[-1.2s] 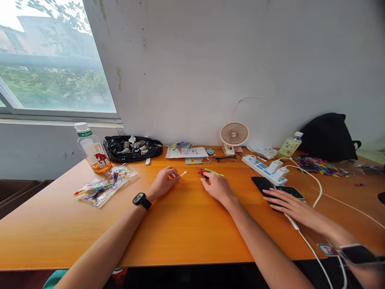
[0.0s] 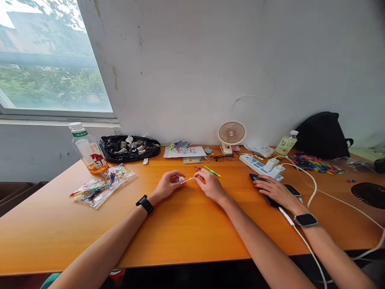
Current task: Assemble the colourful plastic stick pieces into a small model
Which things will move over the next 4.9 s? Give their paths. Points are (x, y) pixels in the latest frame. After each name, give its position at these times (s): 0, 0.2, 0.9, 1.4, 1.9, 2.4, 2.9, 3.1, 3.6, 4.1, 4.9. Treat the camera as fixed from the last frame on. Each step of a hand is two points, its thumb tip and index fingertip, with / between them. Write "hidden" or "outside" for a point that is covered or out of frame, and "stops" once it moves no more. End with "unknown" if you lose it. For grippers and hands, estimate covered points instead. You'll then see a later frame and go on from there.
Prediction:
right hand: (267, 181)/(259, 181) (266, 181)/(258, 182) (191, 182)/(189, 184) (191, 183)/(189, 184) (190, 184)/(189, 186) (193, 179)/(188, 182) (193, 178)/(192, 163) (193, 178)/(193, 180) (193, 177)/(199, 189) (194, 176)/(195, 185) (190, 182)/(192, 186)

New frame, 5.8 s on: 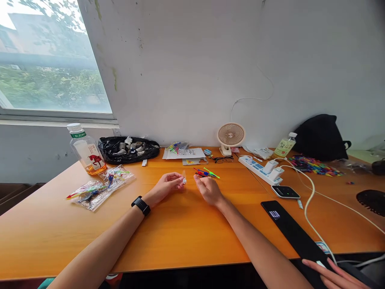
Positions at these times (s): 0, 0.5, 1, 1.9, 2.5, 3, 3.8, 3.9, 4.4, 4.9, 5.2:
white plastic stick piece: (184, 181) (187, 185) (185, 184) (190, 185) hidden hidden hidden hidden (188, 190) stops
green plastic stick piece: (212, 173) (212, 173) (212, 173) (212, 173) hidden hidden (196, 181) stops
yellow plastic stick piece: (214, 184) (214, 184) hidden hidden hidden hidden (202, 192) stops
blue plastic stick piece: (202, 174) (202, 174) (202, 174) (202, 174) (201, 177) (197, 179) (189, 183) stops
red plastic stick piece: (199, 172) (199, 172) (199, 172) (199, 172) (200, 173) (188, 177) (184, 185) stops
black plastic stick piece: hidden hidden hidden hidden (205, 179) (199, 186) (188, 186) (188, 186) (192, 185) stops
left hand: (184, 179)/(184, 181) (186, 181)/(186, 183) (186, 181)/(184, 183) (186, 185)/(187, 185) (183, 187)/(187, 183) (182, 187)/(185, 172) (191, 191)/(192, 180) (191, 187)/(190, 175) (192, 159)/(191, 154) (194, 156)/(188, 157) (194, 153)/(189, 155)
right hand: (194, 177)/(202, 193) (188, 186)/(190, 186) (195, 177)/(199, 190) (192, 185)/(195, 189) (197, 179)/(201, 166) (192, 184)/(187, 179) (198, 171)/(192, 174) (200, 170)/(193, 173) (206, 168)/(198, 172) (203, 169)/(195, 175) (203, 169)/(195, 175)

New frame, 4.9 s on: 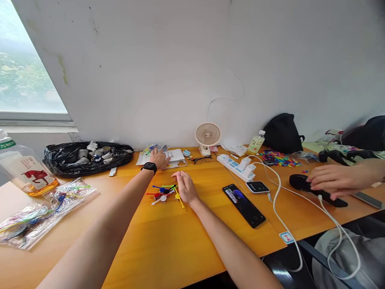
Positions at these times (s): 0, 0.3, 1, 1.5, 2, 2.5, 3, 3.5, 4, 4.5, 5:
small clear plastic bag: (170, 165) (170, 164) (163, 175) (151, 216) (157, 228) (159, 184) (157, 179) (158, 199) (157, 200) (158, 201) (155, 205)
left hand: (171, 157)/(166, 159) (171, 155)/(166, 156) (155, 171)/(155, 160) (158, 189)/(160, 187) (155, 190)/(154, 197) (144, 180)/(144, 172) (140, 176)/(141, 185) (162, 222)/(163, 177) (155, 211)/(162, 177) (157, 214)/(163, 178) (160, 217)/(164, 182)
right hand: (178, 173)/(171, 179) (177, 173)/(170, 180) (173, 174)/(175, 164) (163, 188)/(162, 183) (162, 190)/(159, 178) (172, 182)/(174, 170) (173, 182)/(175, 169) (160, 194)/(163, 177) (161, 193)/(164, 177) (158, 200)/(162, 176) (159, 194)/(158, 194)

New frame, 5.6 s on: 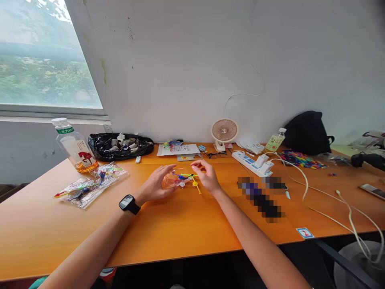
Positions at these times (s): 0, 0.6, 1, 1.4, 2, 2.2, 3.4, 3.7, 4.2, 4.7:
white plastic stick piece: (182, 184) (182, 185) (184, 182) (189, 174) (192, 193) stops
red plastic stick piece: (176, 181) (177, 181) (179, 180) (184, 173) (192, 170) (190, 168) hidden hidden hidden (155, 184)
black plastic stick piece: hidden hidden hidden hidden (196, 185) (196, 185) (197, 189) (196, 167) (174, 175) (155, 163)
small clear plastic bag: (170, 180) (169, 174) (167, 172) (167, 170) (170, 175) (171, 174) (171, 174) (172, 177) (172, 177) (156, 172)
left hand: (176, 187)/(178, 167) (174, 180)/(170, 160) (171, 175)/(165, 160) (169, 176)/(165, 162) (171, 181)/(169, 162) (172, 181)/(169, 162) (174, 181)/(172, 163) (174, 183)/(173, 164) (177, 182)/(177, 166) (162, 164)/(160, 159)
right hand: (191, 169)/(190, 168) (188, 183)/(184, 182) (188, 178)/(185, 178) (191, 172)/(192, 171) (197, 163)/(197, 163) (197, 163)/(196, 162) (191, 187)/(194, 187) (200, 161)/(199, 165) (185, 171)/(187, 165) (191, 184)/(191, 182)

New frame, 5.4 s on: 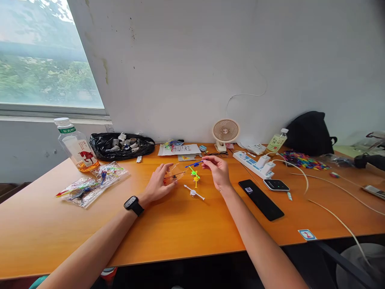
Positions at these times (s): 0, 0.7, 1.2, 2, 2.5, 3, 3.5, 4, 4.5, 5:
green plastic stick piece: (194, 173) (194, 173) (194, 173) (194, 173) (194, 173) (184, 169) (185, 160) (167, 143) (161, 166) (158, 167)
yellow plastic stick piece: (196, 179) (194, 177) (192, 175) (188, 146) (177, 152) (169, 157) (170, 167) (169, 168) (169, 167) (165, 168)
blue plastic stick piece: (196, 164) (167, 167) (162, 172) (165, 167) (168, 165) (165, 158) (168, 166) stops
red plastic stick piece: (160, 180) (163, 176) (160, 181) (167, 179) (171, 178) (165, 167) (166, 178) (167, 177) (166, 176) (163, 175)
black plastic stick piece: (173, 177) (165, 171) (161, 180) (171, 167) (173, 163) (169, 156) (171, 164) (171, 162) (171, 163) (168, 162)
small clear plastic bag: (173, 174) (166, 169) (162, 173) (167, 171) (170, 170) (165, 160) (167, 170) (167, 169) (167, 170) (163, 167)
left hand: (176, 180)/(175, 165) (172, 169)/(160, 153) (158, 159)/(160, 162) (175, 156)/(174, 157) (173, 154)/(165, 159) (172, 146)/(167, 151) (174, 150)/(167, 157) (172, 152)/(160, 154) (167, 153)/(160, 157) (168, 152)/(163, 157)
right hand: (204, 159)/(203, 158) (187, 174)/(187, 157) (195, 177)/(188, 175) (194, 137)/(191, 138) (177, 150)/(172, 153) (187, 176)/(183, 171) (182, 161)/(183, 161) (173, 145)/(171, 146) (165, 156)/(166, 161) (189, 194)/(188, 185)

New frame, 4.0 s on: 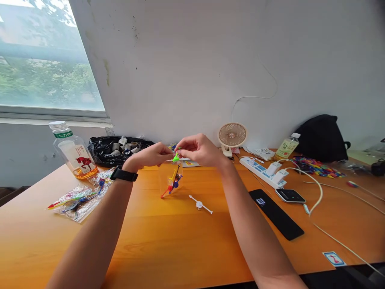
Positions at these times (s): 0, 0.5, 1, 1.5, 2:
white plastic stick piece: (199, 205) (199, 205) (198, 205) (177, 156) (171, 177)
green plastic stick piece: (176, 158) (166, 181) stops
right hand: (178, 153)/(175, 154) (169, 164)/(169, 170) (195, 207)/(193, 196) (187, 151)/(186, 148) (171, 166)/(167, 169)

